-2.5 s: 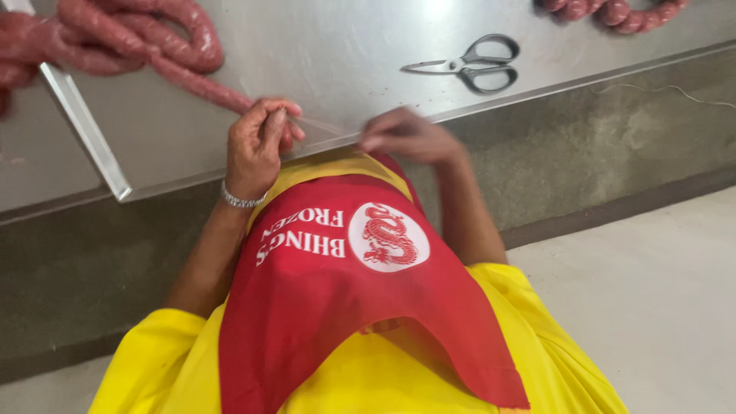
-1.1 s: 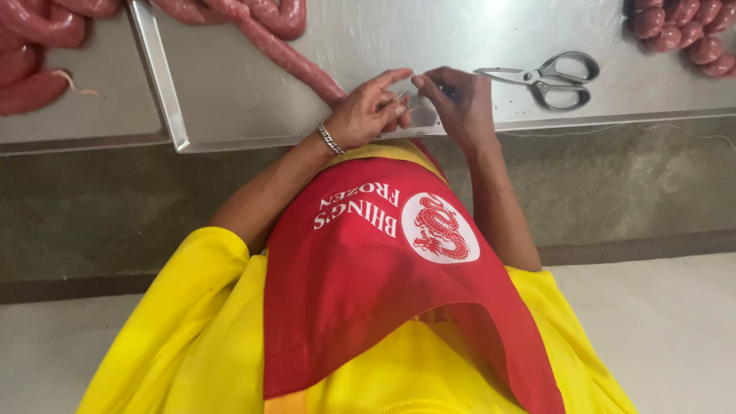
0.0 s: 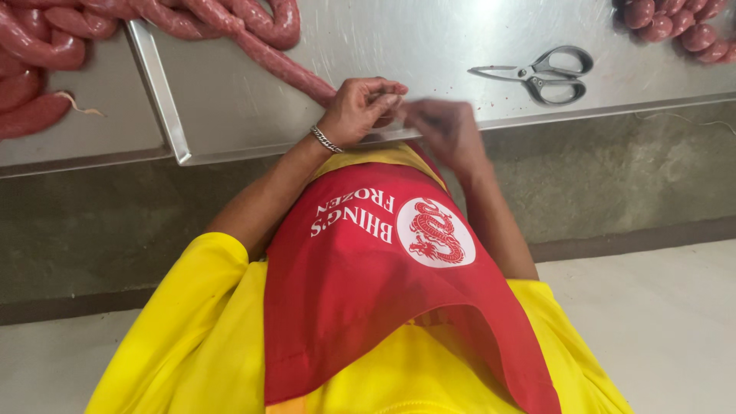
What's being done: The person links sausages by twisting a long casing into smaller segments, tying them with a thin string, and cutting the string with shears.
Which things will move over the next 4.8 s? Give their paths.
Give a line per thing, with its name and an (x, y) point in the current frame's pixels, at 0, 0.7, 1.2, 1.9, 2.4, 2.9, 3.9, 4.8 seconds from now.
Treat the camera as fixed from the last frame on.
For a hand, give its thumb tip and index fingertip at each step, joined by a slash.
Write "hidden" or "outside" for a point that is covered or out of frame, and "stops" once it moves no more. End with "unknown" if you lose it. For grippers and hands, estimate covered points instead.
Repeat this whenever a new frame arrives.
long stuffed sausage casing: (276, 62) (280, 61) (256, 58) (247, 103) (333, 56) (319, 85) (305, 100) (311, 92)
thin white string: (400, 108) (475, 157) (492, 143) hidden hidden hidden hidden hidden
left hand: (400, 99)/(407, 87) (391, 90)/(398, 99) (326, 120)/(315, 83) (337, 134)/(325, 123) unknown
right hand: (403, 115)/(401, 107) (501, 164)/(502, 176) (532, 116)/(567, 84) (337, 129)/(326, 99) (443, 87)/(458, 80) (509, 87)/(510, 61) (334, 118)/(308, 93) (340, 103)/(336, 93)

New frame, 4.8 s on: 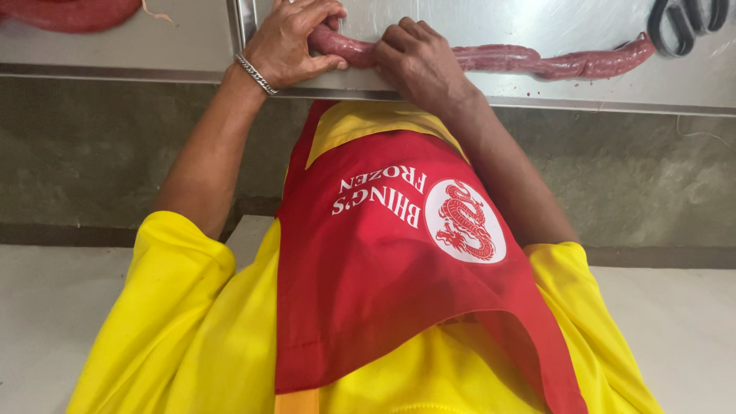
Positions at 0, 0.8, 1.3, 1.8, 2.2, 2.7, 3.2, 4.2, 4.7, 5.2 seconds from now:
long stuffed sausage casing: (359, 52) (358, 69) (358, 69) (358, 69) (414, 68) (352, 53) (388, 81) (366, 60) (392, 76) (365, 84)
left hand: (340, 70)/(340, 18) (243, 34)/(240, 18) (267, 38)/(256, 24) (238, 14)/outside (401, 84)/(392, 54) (398, 76)/(388, 71) (366, 96)/(333, 70) (388, 83)/(370, 85) (356, 96)/(342, 62) (346, 123)/(319, 101)
right hand: (380, 68)/(378, 56) (467, 26)/(462, 10) (469, 58)/(474, 46) unknown

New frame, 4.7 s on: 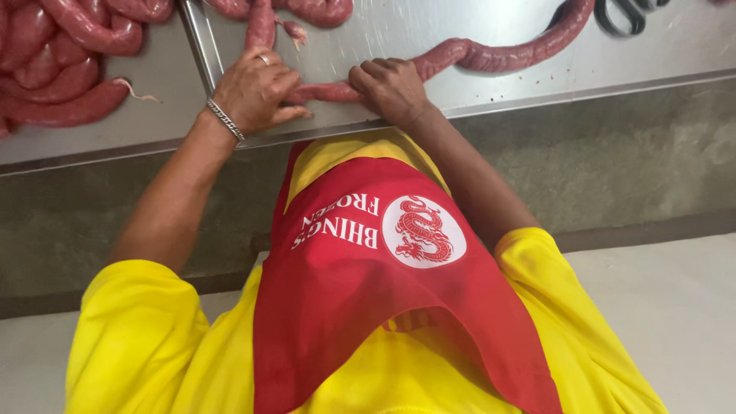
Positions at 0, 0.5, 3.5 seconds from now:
long stuffed sausage casing: (324, 92) (302, 103) (300, 25)
left hand: (311, 117)/(291, 88) (311, 143)/(283, 127) (328, 41)/(310, 42)
right hand: (357, 92)/(360, 84) (369, 100)/(368, 74) (296, 16)/outside

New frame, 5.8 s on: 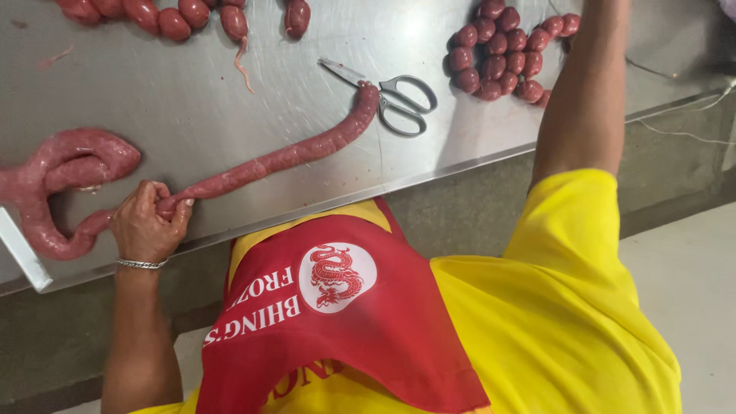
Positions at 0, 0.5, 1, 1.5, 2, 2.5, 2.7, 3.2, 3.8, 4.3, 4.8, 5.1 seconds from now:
long stuffed sausage casing: (207, 189) (240, 183) (226, 183) (220, 181) (218, 178) (215, 180) (215, 178) (213, 186) (243, 202) (246, 178) (221, 196) (221, 194)
small pricking needle: hidden hidden hidden (369, 149) (342, 139) (341, 133) (345, 128) (368, 131) (354, 134) (354, 139) (332, 148) (317, 157)
left hand: (189, 201)/(165, 198) (265, 196)/(224, 168) (306, 178)/(285, 168) (300, 170)/(287, 168) (297, 167)/(285, 166) (298, 167)/(287, 167) (298, 166)/(287, 166) (298, 178)/(268, 146) (264, 209)/(231, 204) (247, 192)/(232, 182) (302, 181)/(280, 166) (298, 180)/(282, 173)

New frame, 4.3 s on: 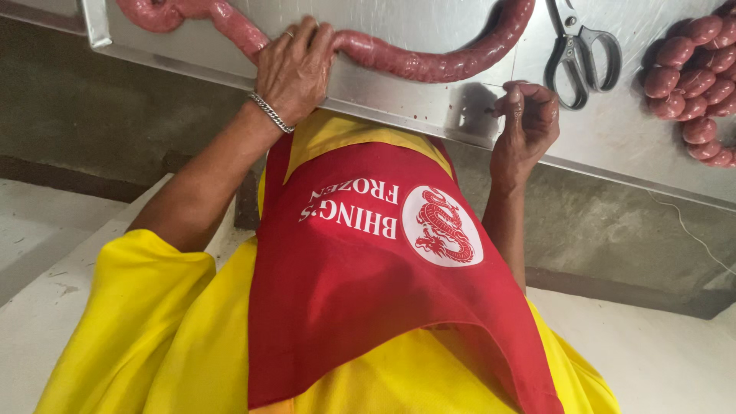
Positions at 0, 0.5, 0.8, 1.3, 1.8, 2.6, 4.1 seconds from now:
long stuffed sausage casing: (345, 44) (304, 45) (307, 43) (297, 42) (288, 43) (227, 20) (245, 43)
small pricking needle: (496, 85) (467, 79) (448, 77) (473, 68) hidden hidden hidden
left hand: (334, 60)/(328, 37) (395, 90)/(387, 57) (394, 85)/(386, 67) (385, 87)/(380, 56) (381, 98)/(370, 71) (321, 83)/(292, 48) (419, 52)/(403, 71)
right hand: (514, 90)/(516, 89) (477, 81)/(483, 79) (456, 82)/(459, 78) (492, 63)/(496, 64) outside (397, 80)/(415, 50) (414, 132)/(426, 84)

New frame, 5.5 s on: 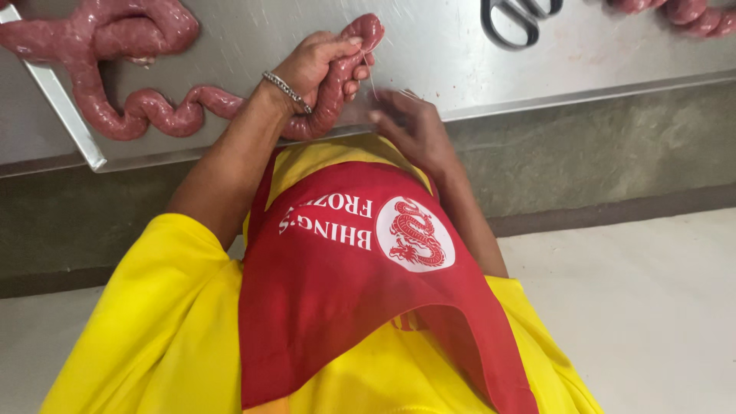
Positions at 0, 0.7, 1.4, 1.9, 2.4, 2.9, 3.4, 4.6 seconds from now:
long stuffed sausage casing: (219, 101) (219, 100) (236, 95) (237, 93) (225, 103) (246, 97) (232, 106) (213, 104)
thin white string: (373, 83) (506, 161) (384, 36) (589, 126) (448, 165) (367, 117) (547, 144) (589, 122)
left hand: (356, 39)/(365, 60) (354, 48)/(363, 74) (343, 48)/(353, 66) (355, 61)/(361, 84) (334, 40)/(358, 65) (364, 57)/(368, 69) (357, 57)/(363, 79) (357, 50)/(360, 78)
right hand: (391, 111)/(396, 91) (476, 185)/(470, 194) (389, 25)/outside (556, 145)/(547, 142) (477, 179)/(477, 189) (379, 90)/(367, 48) (507, 161)/(501, 160) (600, 136)/(610, 124)

